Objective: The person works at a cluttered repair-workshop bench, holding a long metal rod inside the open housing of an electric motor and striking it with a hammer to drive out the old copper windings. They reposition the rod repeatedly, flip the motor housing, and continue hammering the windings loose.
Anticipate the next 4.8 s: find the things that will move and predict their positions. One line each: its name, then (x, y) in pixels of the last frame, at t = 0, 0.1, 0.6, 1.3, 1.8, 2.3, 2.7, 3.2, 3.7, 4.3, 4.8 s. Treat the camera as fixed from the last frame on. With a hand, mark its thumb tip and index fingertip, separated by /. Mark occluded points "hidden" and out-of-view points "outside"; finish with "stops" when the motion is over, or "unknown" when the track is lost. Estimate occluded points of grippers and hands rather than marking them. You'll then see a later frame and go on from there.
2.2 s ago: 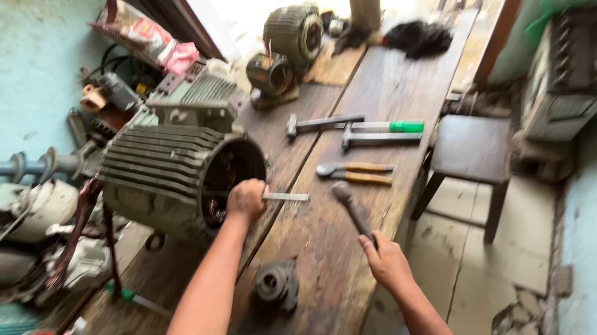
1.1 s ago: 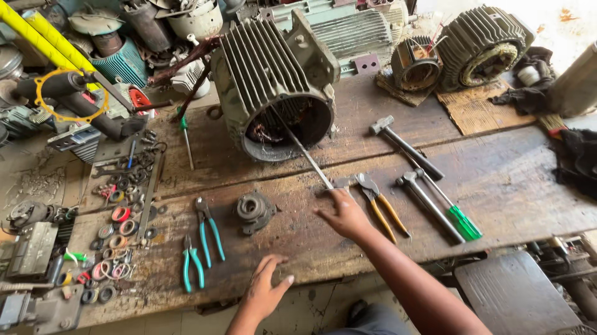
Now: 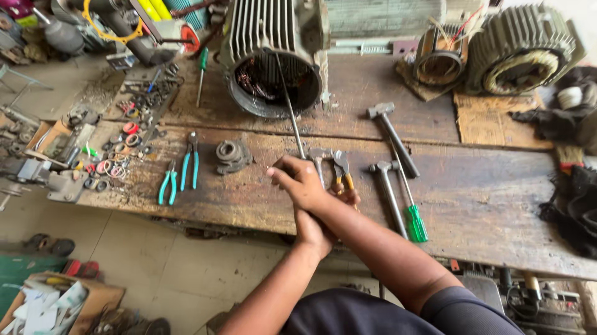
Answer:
left hand: (299, 185)/(339, 187) (299, 189)/(343, 187) (252, 203)/(306, 179) (244, 227)/(305, 203) (217, 219)/(285, 194) (224, 221)/(288, 196) (230, 222)/(286, 188) (268, 220)/(279, 210) (273, 293)/(270, 278) (325, 255)/(344, 239) (359, 236)/(359, 218)
right hand: (271, 171)/(275, 173) (275, 171)/(281, 171) (291, 244)/(288, 197) (299, 214)/(307, 182) (267, 226)/(271, 185) (267, 257)/(255, 208) (285, 249)/(277, 201) (278, 229)/(281, 208) (307, 302)/(320, 299) (252, 212)/(257, 206) (243, 167)/(252, 163)

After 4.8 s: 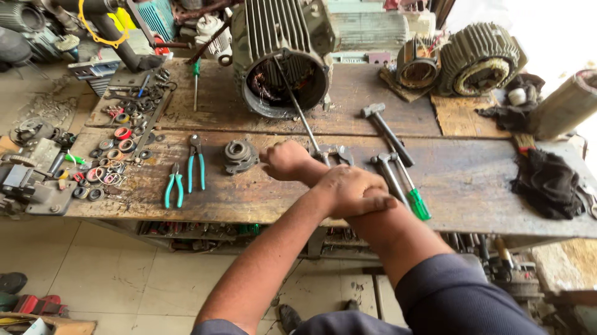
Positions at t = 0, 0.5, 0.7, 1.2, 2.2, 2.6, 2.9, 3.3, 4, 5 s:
long metal rod: (298, 106) (298, 106) (298, 106) (298, 106) (298, 106) (298, 106) (293, 104) (274, 102) (278, 107) (302, 113)
left hand: (395, 207)/(380, 198) (402, 188)/(381, 186) (403, 185)/(390, 182) (292, 166)/(294, 163) (306, 134)/(321, 143) (257, 273)/(263, 283) (251, 279)/(255, 289) (239, 233)/(226, 226) (242, 236)/(220, 218) (234, 230)/(215, 213)
right hand: (259, 163)/(266, 159) (266, 169)/(276, 162) (277, 180)/(286, 173) (303, 179)/(300, 168) (297, 182)/(299, 153) (305, 156)/(310, 146) (292, 151)/(301, 143) (262, 160)/(269, 150) (261, 182)/(268, 161) (287, 205)/(287, 188)

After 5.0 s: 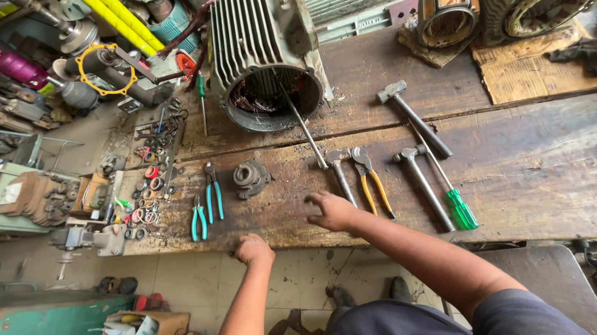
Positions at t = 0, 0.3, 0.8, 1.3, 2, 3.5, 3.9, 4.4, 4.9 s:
long metal rod: (301, 123) (301, 123) (283, 116) (278, 125) (280, 128) (268, 125) (271, 120) (266, 105) (274, 106)
left hand: (265, 247)/(245, 233) (277, 249)/(251, 232) (283, 248)/(266, 233) (286, 247)/(269, 235) (289, 245)/(273, 233) (292, 156)/(283, 153) (294, 152)/(285, 150) (290, 133)/(277, 133) (300, 115)/(285, 119)
right hand: (305, 221)/(305, 201) (310, 209)/(316, 192) (287, 182)/(300, 163) (274, 191)/(287, 170) (276, 193)/(292, 170) (352, 201)/(357, 188) (346, 196)/(351, 185) (340, 200)/(343, 210) (336, 195)/(330, 187)

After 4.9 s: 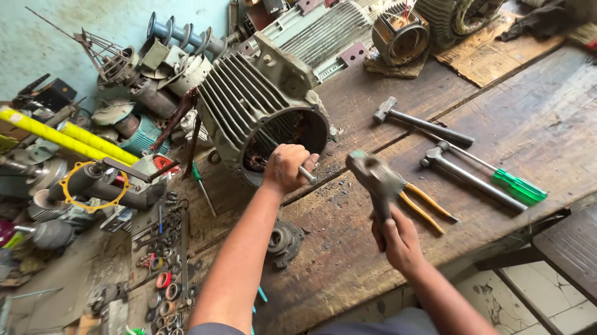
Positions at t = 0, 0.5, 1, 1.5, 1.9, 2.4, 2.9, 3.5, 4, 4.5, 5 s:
long metal rod: (285, 156) (281, 151) (284, 150) (283, 153) (292, 170) (290, 164) (284, 157) (281, 159) (285, 172) (268, 158) (280, 165)
heavy hammer with dark handle: (379, 195) (354, 227) (372, 228) (360, 234) (388, 229) (407, 261) (326, 212) (330, 220) (352, 254) (312, 204) (342, 197)
left hand: (315, 155)/(301, 165) (315, 155)/(299, 165) (316, 149)/(299, 159) (309, 155)/(297, 158) (307, 157)/(297, 162) (309, 160)/(300, 164) (309, 160)/(298, 162) (304, 158)/(293, 161) (296, 154)/(287, 160) (283, 134)/(282, 136) (286, 139)/(282, 146)
right hand: (386, 220)/(371, 218) (360, 250)/(339, 236) (377, 248)/(353, 239) (353, 239)/(342, 240) (356, 248)/(346, 249) (374, 264)/(350, 256) (332, 247)/(330, 240) (322, 234)/(322, 233) (316, 232)/(316, 223) (317, 225)/(319, 218) (346, 215)/(331, 219)

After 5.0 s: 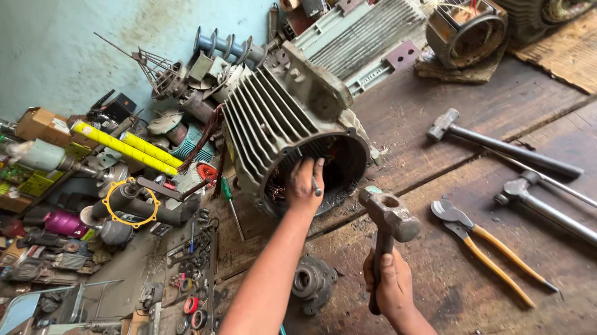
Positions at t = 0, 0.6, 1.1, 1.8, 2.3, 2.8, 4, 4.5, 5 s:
long metal rod: (314, 184) (335, 188) (350, 217) (340, 201) (333, 294) (329, 301) (584, 119) stops
heavy hammer with dark handle: (385, 234) (439, 294) (522, 311) outside outside outside hidden outside outside
left hand: (320, 159)/(314, 166) (339, 163)/(333, 171) (405, 285)/(404, 283) (391, 252)/(381, 263) outside outside outside (524, 231)/(507, 219) unknown
right hand: (389, 257)/(371, 256) (452, 320)/(437, 321) outside outside outside outside unknown

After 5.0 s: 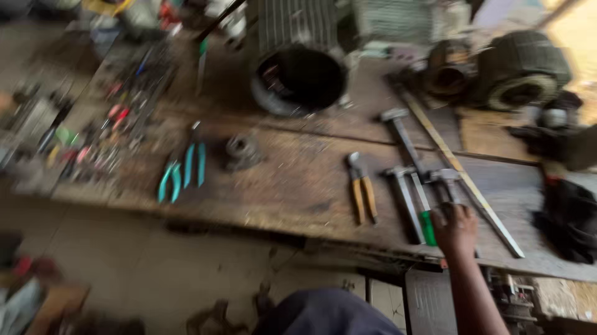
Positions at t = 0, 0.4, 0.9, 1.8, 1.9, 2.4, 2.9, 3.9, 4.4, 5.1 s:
right hand: (430, 208)/(445, 205) (298, 225)/(307, 197) (200, 298)/(213, 230) (274, 192)/(276, 161) (277, 202)/(264, 179) (390, 179)/(401, 172) (338, 178)/(347, 168) (360, 147)/(373, 132) (343, 26)/(354, 22) (370, 22)/(381, 31)

